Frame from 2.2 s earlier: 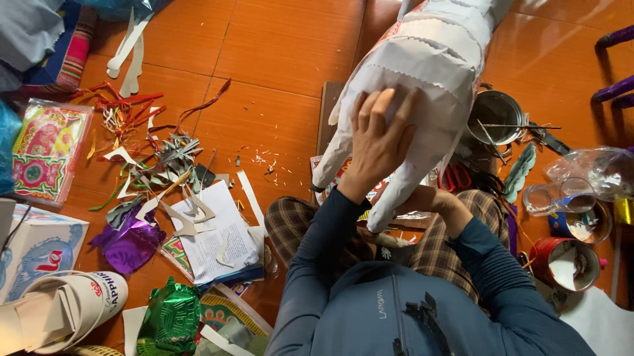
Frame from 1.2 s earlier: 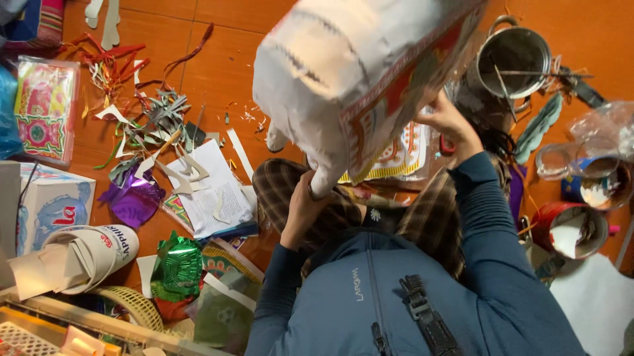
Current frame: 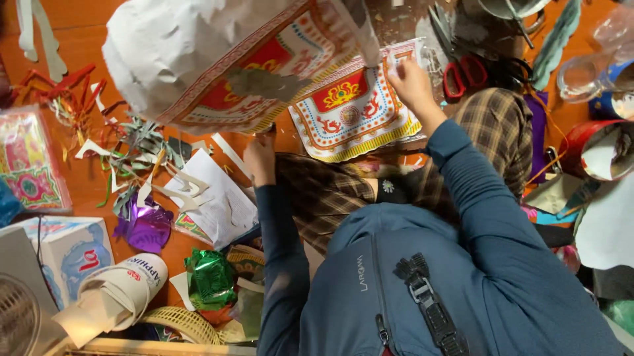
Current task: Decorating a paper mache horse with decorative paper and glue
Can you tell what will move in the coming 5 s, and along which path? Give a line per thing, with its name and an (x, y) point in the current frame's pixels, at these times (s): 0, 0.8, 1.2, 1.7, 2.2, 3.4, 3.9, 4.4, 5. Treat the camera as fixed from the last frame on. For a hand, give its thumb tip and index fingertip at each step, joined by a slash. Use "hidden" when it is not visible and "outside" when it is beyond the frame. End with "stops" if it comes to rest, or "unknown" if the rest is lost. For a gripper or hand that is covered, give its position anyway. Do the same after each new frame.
white paper mache horse: (238, 54) (174, 57) stops
red and white printed saddle sheet: (355, 109) (371, 106) (472, 121) (448, 127) (425, 137) (406, 126) (492, 143) (464, 139) (495, 156)
clear plastic pack of printed saddle sheets: hidden (303, 114) (323, 108) (312, 111) (310, 114) (320, 121) (369, 123) (360, 127) (417, 136)
left hand: (270, 138)/(265, 144) (314, 137)/(315, 137) (382, 110)/(369, 107) (353, 115)/(353, 115) (339, 129)/(349, 127) (363, 138)/(372, 119) (396, 151)/(412, 127) (402, 144)/(413, 129) (437, 170)/(457, 147)
right hand: (388, 79)/(395, 69) (415, 103)/(421, 98) (517, 145)/(524, 132) (498, 148)/(496, 139) (469, 133)/(464, 117) (418, 152)/(421, 137) (524, 183)/(522, 166) (489, 167)/(485, 152) (516, 179)/(535, 152)

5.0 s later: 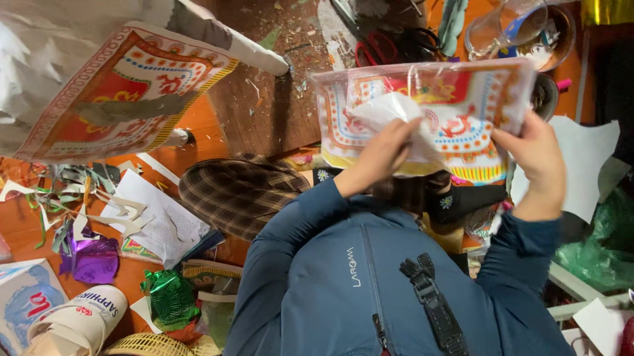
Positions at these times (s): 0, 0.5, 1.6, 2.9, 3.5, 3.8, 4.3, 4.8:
red and white printed saddle sheet: (461, 121) (450, 105) (411, 87) hidden hidden hidden hidden hidden
clear plastic pack of printed saddle sheets: (381, 114) (387, 107) (399, 87) (488, 127) outside stops
left hand: (408, 146)/(422, 119) (407, 134)/(416, 108) (411, 135)/(422, 116) (400, 167)/(413, 157) (348, 168)/(348, 158) (347, 158)/(346, 150) (322, 144)/(320, 143) (340, 159)/(342, 150)
right hand: (491, 139)/(506, 108) (411, 123)/(410, 121) (365, 121)/(359, 107) (474, 128)/(470, 122) (627, 164)/(623, 161) (524, 89)/(521, 97) (431, 99)/(432, 93) (462, 126)/(472, 106)

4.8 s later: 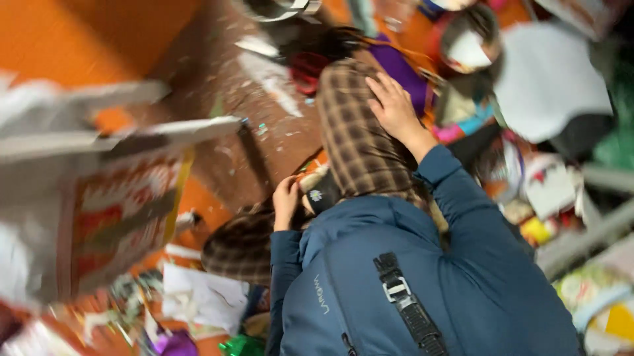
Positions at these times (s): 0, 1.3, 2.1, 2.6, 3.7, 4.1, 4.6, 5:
small paper cutout: hidden (489, 157) (482, 135) (315, 134) (311, 115) (269, 137) outside outside
left hand: (295, 184)/(294, 176) (276, 184)/(278, 180) (292, 179)/(293, 173) (310, 141)/(309, 136) (313, 122)/(308, 115) (249, 163)/(251, 161) (218, 191)/(215, 189) (224, 187)/(222, 185)
right hand: (372, 102)/(368, 81) (476, 170)/(488, 166) (491, 123)/(490, 133) (324, 123)/(330, 143) unknown

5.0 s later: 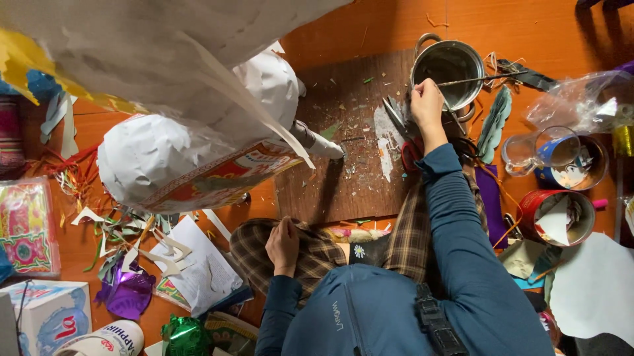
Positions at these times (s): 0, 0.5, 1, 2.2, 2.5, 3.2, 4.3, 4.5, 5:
small paper cutout: (409, 99) (392, 113) (335, 173) hidden hidden hidden hidden hidden hidden
left hand: (289, 220)/(289, 217) (320, 190)/(315, 186) (339, 168)/(331, 166) unknown
right hand: (413, 89)/(415, 90) (406, 117)/(410, 114) (347, 184)/(339, 164) outside unknown

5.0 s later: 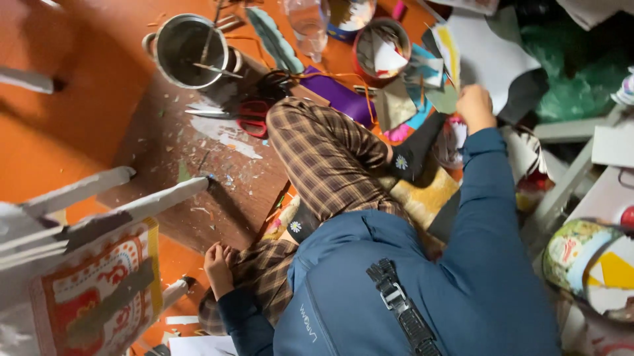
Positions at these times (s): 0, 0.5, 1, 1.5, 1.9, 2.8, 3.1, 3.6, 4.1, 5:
left hand: (215, 240)/(215, 237) (223, 258)/(213, 258) (226, 315)/(220, 319) (218, 322)/(216, 322) (205, 319)/(206, 318) (201, 315)/(203, 313) (209, 319)/(208, 316) (270, 310)/(274, 294) (279, 318)/(277, 319) outside
right hand: (464, 95)/(460, 96) (314, 68)/(312, 69) (272, 173)/(270, 168) (268, 167)/(270, 166) (235, 176)/(265, 170) (236, 162)/(269, 158) (238, 166)/(267, 161) (247, 169)/(274, 164) (225, 184)/(250, 177) (218, 192)/(240, 183)

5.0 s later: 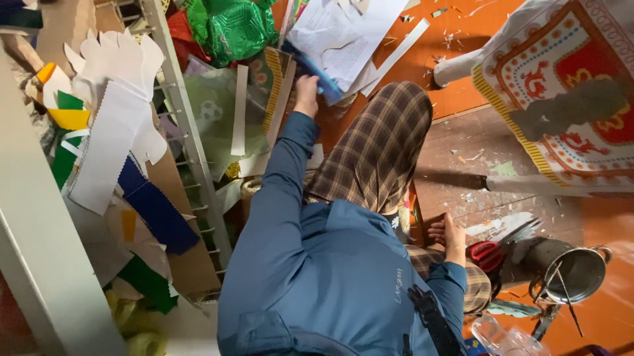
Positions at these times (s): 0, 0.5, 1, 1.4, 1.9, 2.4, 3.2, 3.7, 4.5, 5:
pink and green paper ornament with white back: hidden hidden hidden hidden hidden (305, 103) (392, 126) (476, 225) (418, 241) (430, 229)
short wooden glue stick: (548, 281) (548, 281) (548, 281) (548, 281) (548, 281) (548, 281) (548, 281) (548, 281) (558, 343) (542, 317)
stack of white and dark blue papers: (342, 40) (340, 42) (341, 62) stops
left hand: (319, 74)/(310, 70) (311, 91)/(312, 68) (314, 94)/(312, 92) (311, 96)/(300, 90) (309, 89)/(303, 99) (295, 93)/(286, 90) (389, 95)/(385, 96) (456, 193)/(462, 181) (409, 230)/(404, 224) (417, 219)/(417, 217)
right hand: (450, 211)/(433, 225) (445, 214)/(430, 230) (436, 224)/(420, 239) (429, 239)/(415, 253) (427, 241)/(411, 256) (423, 242)/(409, 258) (455, 224)/(461, 221) (467, 240)/(462, 233) (523, 339)/(531, 340) (509, 323)/(510, 321)

